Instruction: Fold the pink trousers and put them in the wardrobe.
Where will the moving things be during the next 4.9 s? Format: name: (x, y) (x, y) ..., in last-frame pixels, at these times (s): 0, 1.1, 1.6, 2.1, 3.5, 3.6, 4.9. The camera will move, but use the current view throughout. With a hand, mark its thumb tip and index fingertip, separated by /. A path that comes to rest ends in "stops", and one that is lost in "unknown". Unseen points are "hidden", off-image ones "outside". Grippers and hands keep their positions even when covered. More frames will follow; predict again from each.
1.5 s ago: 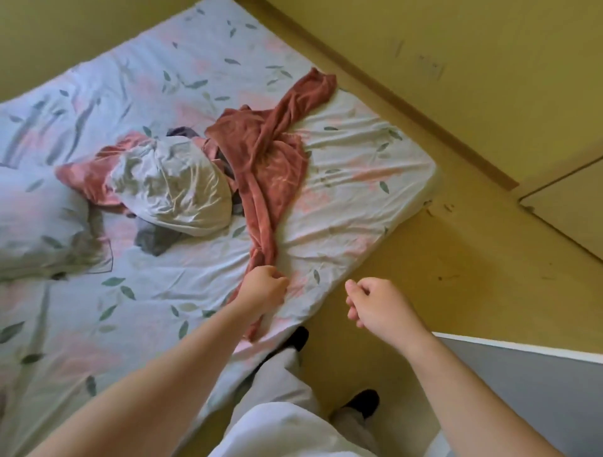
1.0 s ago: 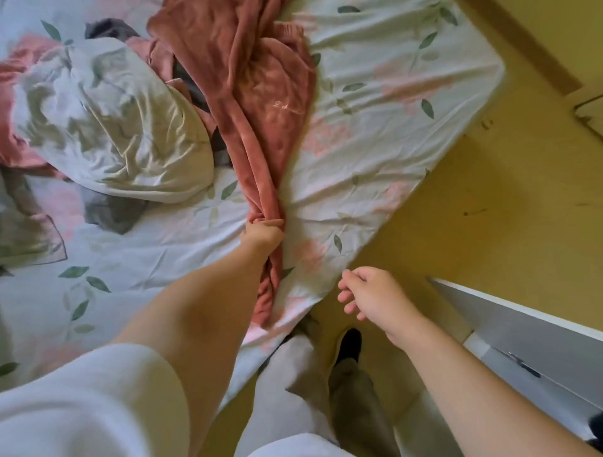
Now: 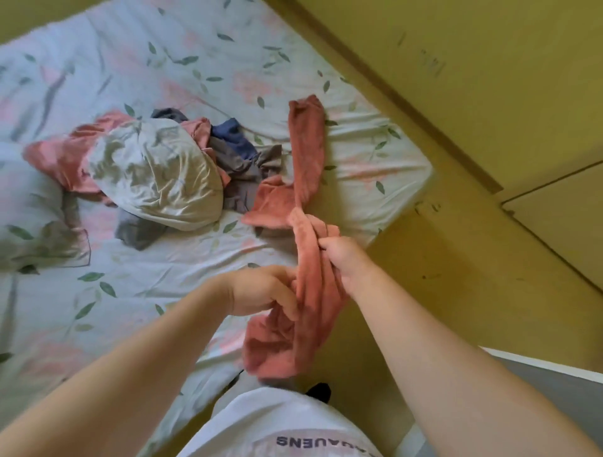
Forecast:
pink velvet trousers: (309, 278) (476, 306) (544, 329) outside outside outside outside
left hand: (292, 315)/(306, 310) (594, 334)/(571, 319) outside/(552, 236) outside outside outside unknown
right hand: (311, 246)/(307, 240) outside outside unknown

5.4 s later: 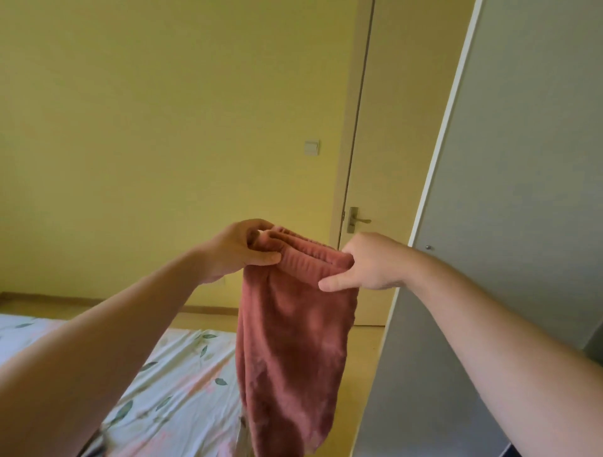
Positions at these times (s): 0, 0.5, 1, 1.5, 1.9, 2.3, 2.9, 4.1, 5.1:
pink velvet trousers: (297, 339) (296, 346) (306, 338) (302, 326) (311, 329) (308, 327) (291, 341) (160, 283) outside
left hand: (279, 261)/(279, 240) (265, 274)/(266, 251) (277, 264)/(269, 259) (271, 254)/(277, 243) (278, 249)/(278, 240) (276, 254)/(280, 247) (256, 309)/(281, 297) (120, 280)/(131, 249) outside
right hand: (318, 281)/(352, 278) (303, 276)/(337, 274) (305, 265)/(339, 264) (306, 263)/(337, 264) (310, 265)/(340, 265) (309, 269)/(341, 270) (305, 326)/(304, 308) (157, 277)/(176, 263) outside

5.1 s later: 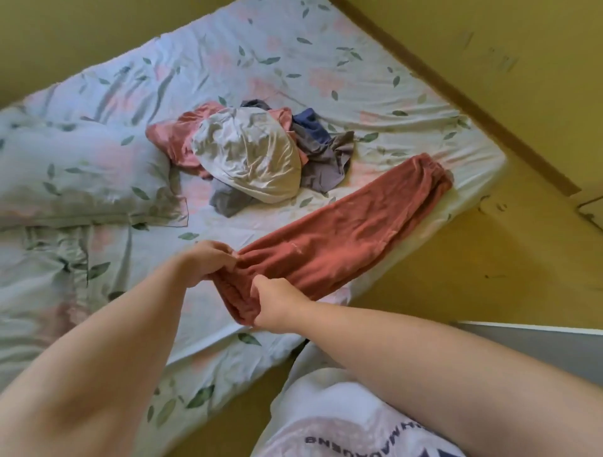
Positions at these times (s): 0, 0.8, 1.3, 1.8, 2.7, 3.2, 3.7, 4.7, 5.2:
pink velvet trousers: (339, 236) (354, 214) (355, 218) (355, 217) (359, 222) (360, 220) (358, 225) (375, 200) (358, 206)
right hand: (258, 314)/(256, 294) (427, 212)/(426, 212) (438, 169)/(442, 167) (431, 170)/(432, 172) (438, 179)/(440, 171) (431, 172)/(438, 170) (428, 172)/(433, 176) (445, 143)/(445, 137) (353, 220)/(348, 207)

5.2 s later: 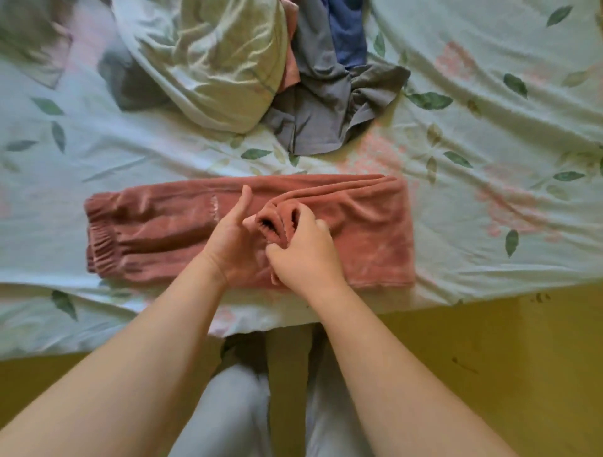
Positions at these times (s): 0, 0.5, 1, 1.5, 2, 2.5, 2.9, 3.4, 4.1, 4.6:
pink velvet trousers: (325, 212) (255, 236) (244, 221) (226, 230) (226, 230) (226, 230) (240, 235) (301, 210) (260, 210) (254, 246)
left hand: (253, 184)/(293, 220) (137, 246)/(141, 234) (82, 228)/(82, 209) (184, 223)/(176, 190) (207, 212)/(189, 179) (207, 213)/(190, 179) (248, 213)/(230, 184) (294, 197)/(277, 173) (190, 216)/(200, 228) (205, 251)/(212, 229)
right hand: (273, 245)/(290, 211) (159, 252)/(148, 229) (183, 251)/(175, 234) (217, 215)/(232, 190) (232, 215)/(244, 183) (287, 210)/(302, 181) (302, 208)/(307, 228) (320, 193)/(336, 198) (172, 249)/(193, 236) (205, 286)/(202, 265)

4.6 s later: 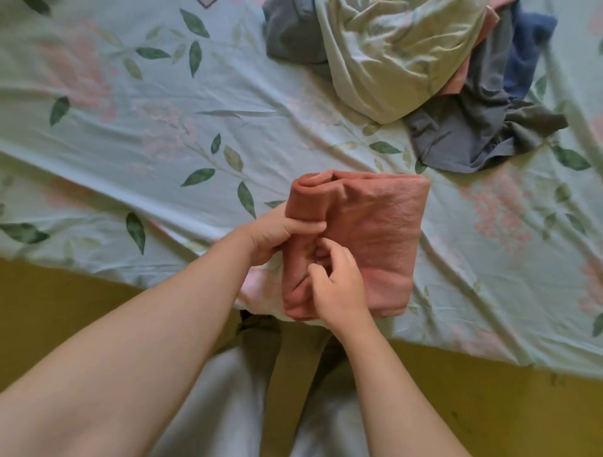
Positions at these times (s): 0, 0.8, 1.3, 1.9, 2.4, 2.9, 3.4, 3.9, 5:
pink velvet trousers: (360, 240) (513, 297) hidden hidden hidden hidden hidden hidden hidden
left hand: (326, 229)/(327, 208) (569, 274)/(493, 233) unknown
right hand: (314, 266)/(313, 243) outside unknown

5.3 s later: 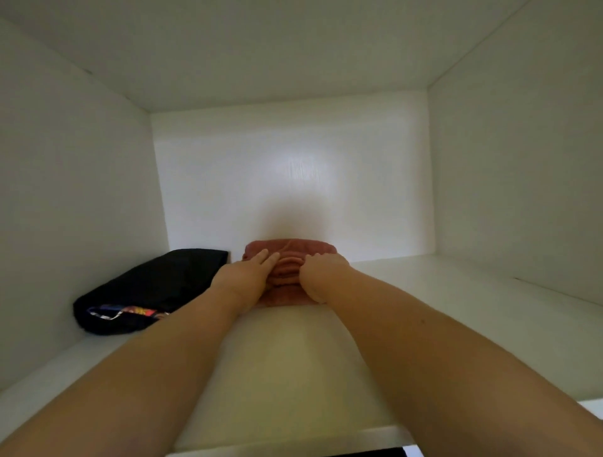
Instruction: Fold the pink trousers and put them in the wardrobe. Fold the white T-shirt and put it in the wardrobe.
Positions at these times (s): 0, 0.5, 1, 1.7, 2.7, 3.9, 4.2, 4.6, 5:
pink velvet trousers: (287, 270) (277, 270) (283, 267) (269, 280) hidden hidden hidden hidden hidden
left hand: (266, 279)/(279, 247) (255, 295)/(262, 252) (254, 286)/(258, 244) (210, 310)/(203, 291) unknown
right hand: (311, 278)/(307, 263) (311, 272)/(307, 254) (316, 267)/(316, 249) (285, 315)/(276, 300) unknown

